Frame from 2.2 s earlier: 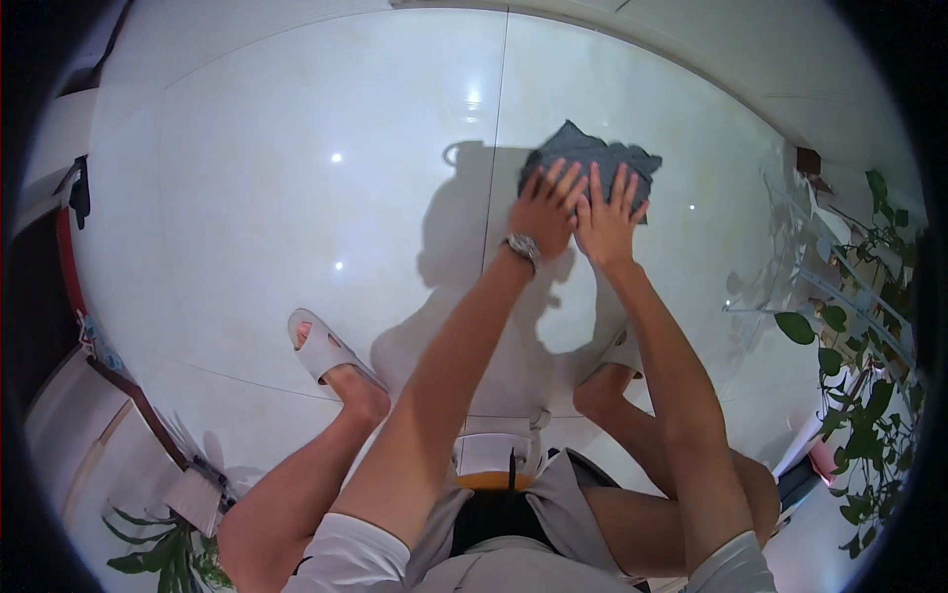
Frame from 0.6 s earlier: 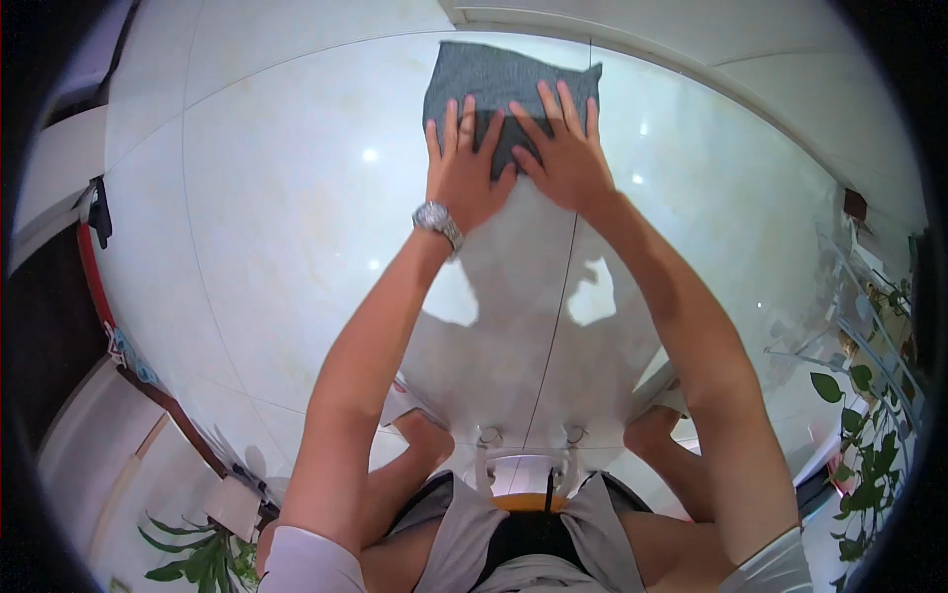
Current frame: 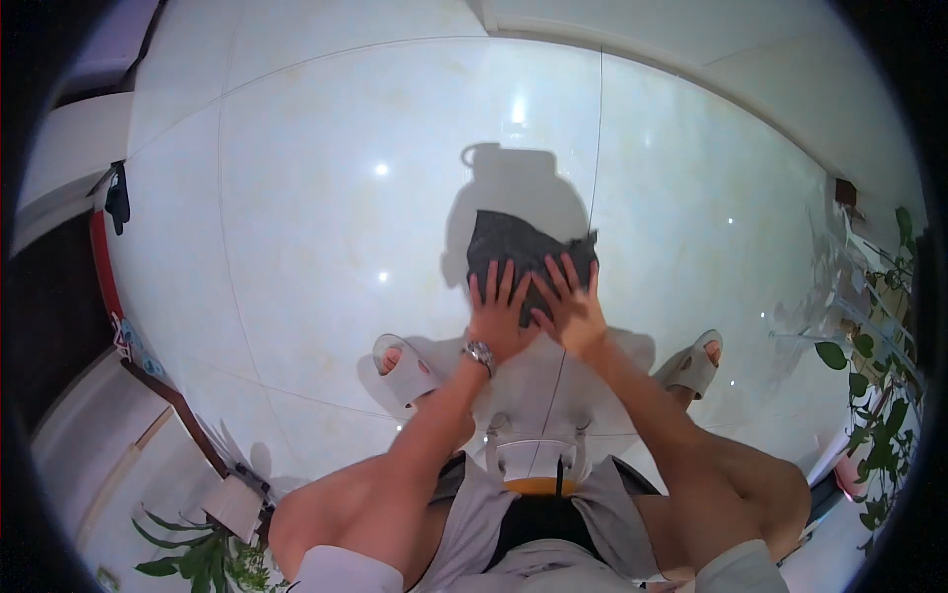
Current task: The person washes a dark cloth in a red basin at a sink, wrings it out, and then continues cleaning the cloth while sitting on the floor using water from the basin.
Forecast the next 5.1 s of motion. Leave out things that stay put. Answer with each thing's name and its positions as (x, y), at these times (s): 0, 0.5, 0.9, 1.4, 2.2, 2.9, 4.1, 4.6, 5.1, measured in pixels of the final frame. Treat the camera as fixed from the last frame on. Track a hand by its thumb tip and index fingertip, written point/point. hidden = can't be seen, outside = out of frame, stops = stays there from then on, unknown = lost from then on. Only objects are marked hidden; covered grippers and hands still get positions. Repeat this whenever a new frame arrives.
dark gray cloth: (530, 262) (524, 99) (547, 141) (553, 350) (570, 354) (569, 392) (566, 313) (537, 372) (537, 373)
left hand: (538, 319)/(528, 272) (533, 147)/(526, 94) (539, 187)/(532, 141) (540, 382)/(534, 349) (554, 348)/(556, 305) (509, 427)/(498, 407) (549, 336)/(554, 299) (525, 384)/(523, 356) (489, 379)/(496, 371)
right hand: (538, 314)/(535, 277) (532, 136)/(528, 96) (545, 174)/(545, 138) (544, 373)/(545, 347) (582, 320)/(581, 313) (514, 403)/(517, 389) (569, 331)/(590, 304) (537, 383)/(551, 356) (567, 390)/(561, 383)

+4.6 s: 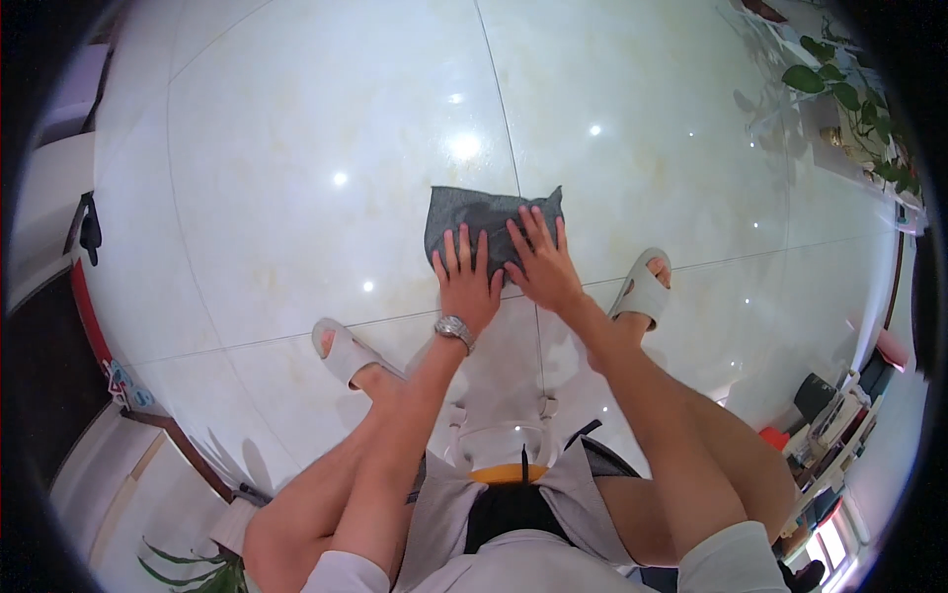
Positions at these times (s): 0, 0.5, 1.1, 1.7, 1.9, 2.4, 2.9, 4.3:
dark gray cloth: (495, 227) (496, 231) (488, 202) (489, 187) (483, 199) (485, 188) (485, 174) (498, 115)
left hand: (497, 269)/(482, 231) (454, 272)/(459, 261) (499, 252)/(482, 211) (508, 234)/(486, 192) (503, 249)/(482, 206) (494, 243)/(484, 197) (497, 231)/(486, 189) (570, 193)/(556, 169)
right hand: (510, 262)/(512, 221) (549, 262)/(540, 257) (507, 253)/(509, 215) (506, 224)/(501, 195) (505, 229)/(499, 203) (507, 218)/(500, 190) (502, 205)/(497, 179) (484, 135)/(489, 105)

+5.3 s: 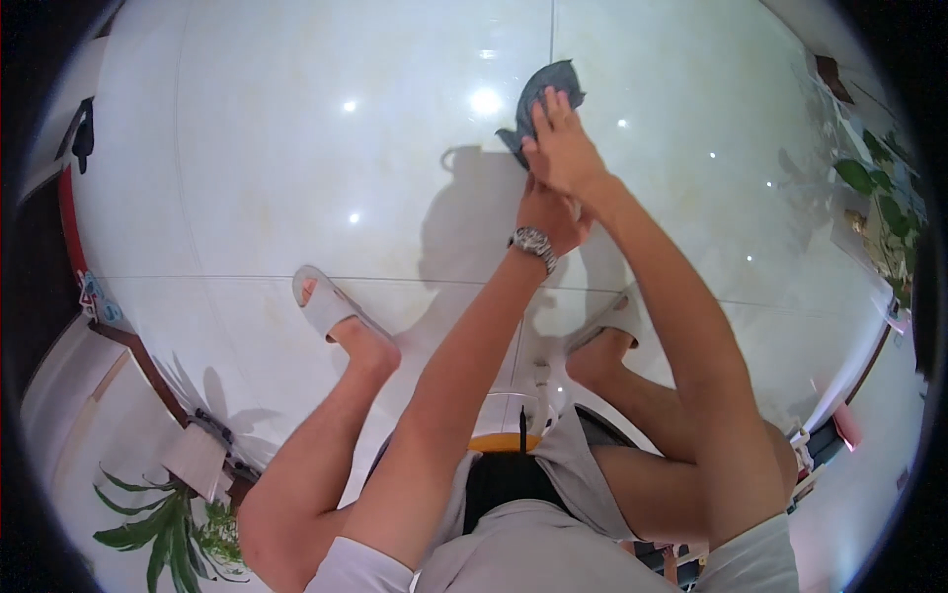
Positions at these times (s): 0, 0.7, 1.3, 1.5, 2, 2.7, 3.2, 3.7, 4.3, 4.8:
dark gray cloth: (541, 113) (526, 225) (520, 224) (522, 229) (512, 177) (499, 206) (482, 247) (501, 270) (501, 306) (647, 373)
left hand: (591, 205)/(584, 169) (507, 275)/(504, 244) (515, 269)/(504, 230) (517, 266)/(504, 228) (506, 216)/(494, 174) (473, 235)/(487, 201) (439, 264)/(452, 245) (456, 267)/(446, 264) (510, 322)/(502, 278) (645, 343)/(644, 341)
right hand: (527, 139)/(539, 99) (549, 247)/(556, 223) (524, 268)/(528, 233) (525, 265)/(526, 232) (514, 217)/(517, 184) (488, 269)/(496, 230) (505, 282)/(502, 269) (510, 290)/(511, 283) (526, 305)/(544, 287) (666, 394)/(656, 376)

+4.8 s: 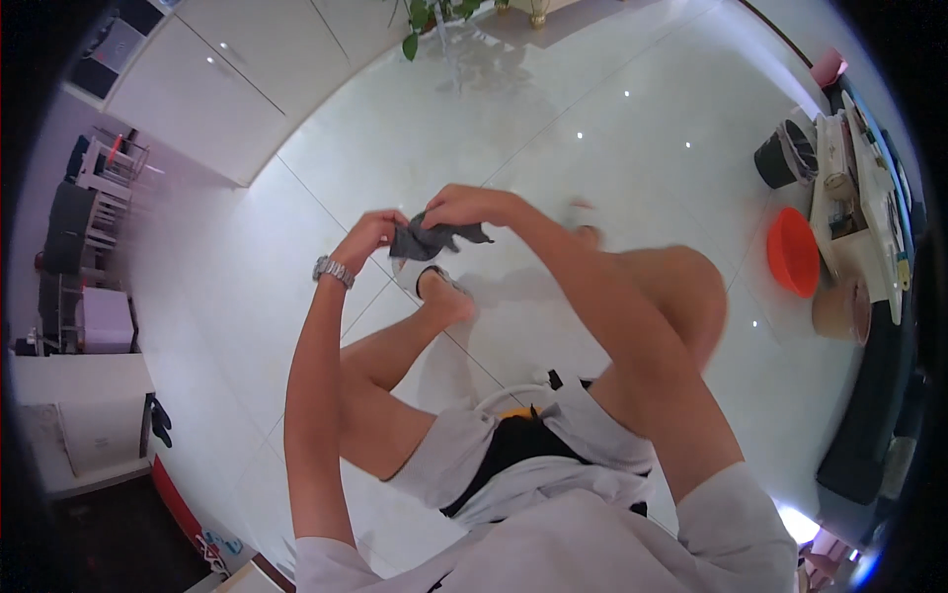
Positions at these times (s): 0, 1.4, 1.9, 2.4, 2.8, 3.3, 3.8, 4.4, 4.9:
dark gray cloth: (430, 237) (525, 121) (563, 94) (555, 127) (536, 112) (561, 168) (556, 127) (568, 184) (582, 227)
left hand: (396, 231)/(407, 232) (497, 138)/(483, 141) (542, 96)/(532, 94) (546, 148)/(533, 128) (536, 124)/(524, 104) unknown
right hand: (425, 225)/(435, 232) (554, 105)/(554, 111) (595, 88)/(589, 87) (572, 141)/(566, 120) (543, 116)/(536, 99) (577, 176)/(565, 160) (564, 136)/(560, 121) (578, 196)/(574, 177) (601, 240)/(588, 221)

